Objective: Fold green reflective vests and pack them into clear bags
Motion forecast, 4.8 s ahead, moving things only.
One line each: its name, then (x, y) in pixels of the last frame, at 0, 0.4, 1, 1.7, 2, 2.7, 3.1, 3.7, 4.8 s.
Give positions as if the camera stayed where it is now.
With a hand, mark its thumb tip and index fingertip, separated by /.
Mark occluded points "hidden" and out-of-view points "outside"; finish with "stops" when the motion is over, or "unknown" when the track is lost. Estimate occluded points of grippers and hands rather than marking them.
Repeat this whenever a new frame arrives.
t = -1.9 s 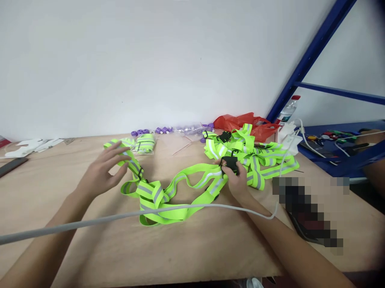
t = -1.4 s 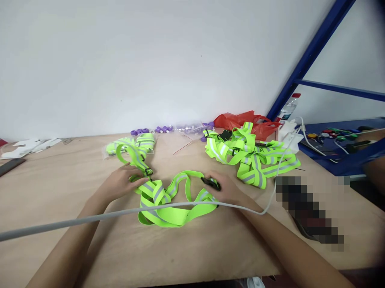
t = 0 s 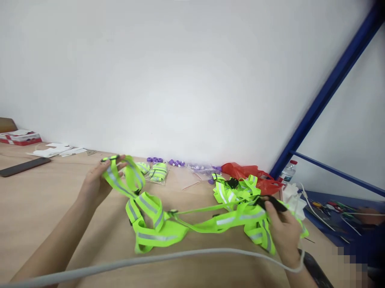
neon green reflective strap vest with black buckles: (174, 220) (180, 201) (179, 225) (183, 232) (179, 225) stops
left hand: (114, 159)/(118, 158) (98, 130)/(99, 122) (147, 166)/(148, 163) (189, 218)/(187, 207) unknown
right hand: (264, 201)/(263, 197) (295, 205)/(294, 200) (280, 218)/(280, 218) (204, 250)/(202, 247) (188, 215)/(188, 211) (196, 210)/(189, 208) (196, 208)/(191, 205) (196, 216)/(192, 213) (215, 183)/(220, 187)

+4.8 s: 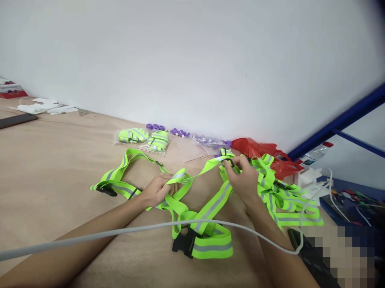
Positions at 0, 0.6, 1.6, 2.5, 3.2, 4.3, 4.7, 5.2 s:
neon green reflective strap vest with black buckles: (177, 204) (180, 201) (183, 194) (179, 186) (179, 188) (188, 193) (192, 191) (192, 192)
left hand: (177, 183)/(172, 198) (177, 179)/(180, 179) (201, 164)/(200, 156) (203, 158)/(206, 147) (199, 158)/(208, 148) (214, 185)/(216, 161) (213, 177)/(221, 150) (207, 169)/(209, 168)
right hand: (226, 161)/(232, 166) (232, 156)/(230, 152) (227, 166)/(222, 168) (226, 161)/(225, 156) (210, 177)/(208, 171) (216, 163)/(211, 162) (220, 161)/(217, 160) (215, 162)/(214, 162)

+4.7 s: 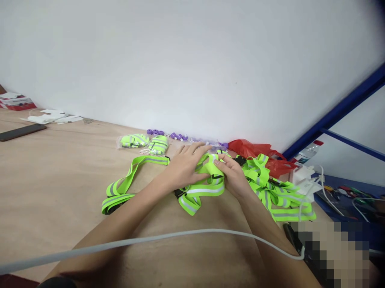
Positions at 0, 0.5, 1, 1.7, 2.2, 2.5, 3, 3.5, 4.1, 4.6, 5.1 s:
neon green reflective strap vest with black buckles: (189, 188) (190, 189) (185, 188) (184, 183) (187, 186) (188, 188) (191, 189) (192, 177) (195, 171) (190, 172) (173, 178)
left hand: (208, 175)/(213, 150) (202, 168)/(204, 167) (197, 168)/(201, 172) (192, 160)/(192, 163) (203, 164)/(197, 169) (179, 162)/(175, 166) (172, 170)/(173, 167) (152, 132)/(165, 124) (142, 119)/(146, 112) (141, 103)/(150, 109) (144, 105)/(145, 83)
right hand: (213, 160)/(211, 159) (208, 161)/(209, 162) (214, 172)/(207, 167) (223, 159)/(227, 162) (229, 157)/(231, 155) (232, 156)/(233, 153) (234, 156)/(236, 149) (250, 153)/(253, 143) (261, 156)/(269, 140) (242, 156)/(247, 139) (209, 195)/(195, 185)

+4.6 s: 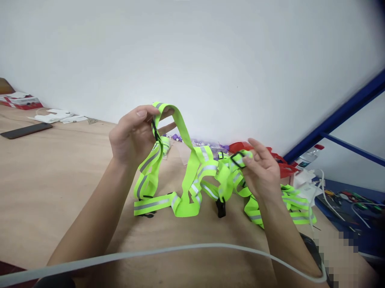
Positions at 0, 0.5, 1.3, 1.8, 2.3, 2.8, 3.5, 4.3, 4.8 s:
neon green reflective strap vest with black buckles: (192, 172) (177, 177) (173, 177) (177, 182) (184, 181) (188, 181) (191, 182) (190, 181) (182, 170)
left hand: (148, 106)/(156, 111) (151, 108)/(153, 88) (168, 122)/(176, 98) (168, 122)/(178, 98) (175, 127)/(176, 108) (197, 163)/(196, 169) (202, 162)/(202, 167) (193, 143)/(183, 154) (153, 99)/(148, 127)
right hand: (242, 158)/(248, 141) (210, 195)/(196, 185) unknown

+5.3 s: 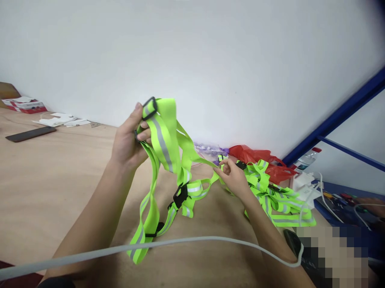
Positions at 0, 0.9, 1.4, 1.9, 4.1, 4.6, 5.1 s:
neon green reflective strap vest with black buckles: (177, 172) (200, 190) (200, 191) (203, 192) (227, 180) (203, 187) (192, 189)
right hand: (214, 167)/(219, 167) (222, 168)/(233, 158) (223, 168)/(227, 155) (228, 170)/(230, 183) unknown

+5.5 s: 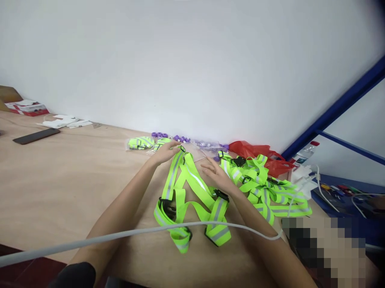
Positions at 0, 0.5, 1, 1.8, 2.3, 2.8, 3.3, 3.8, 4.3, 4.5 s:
left hand: (183, 150)/(183, 145) (190, 220)/(192, 217) (166, 239)/(177, 236) (141, 230)/(153, 224) (225, 261)/(231, 233) (213, 240)/(227, 235) (211, 231)/(216, 225) (190, 237)/(192, 245) (186, 237)/(183, 225) (186, 246)/(186, 222)
right hand: (204, 169)/(205, 156) (220, 208)/(211, 190) unknown

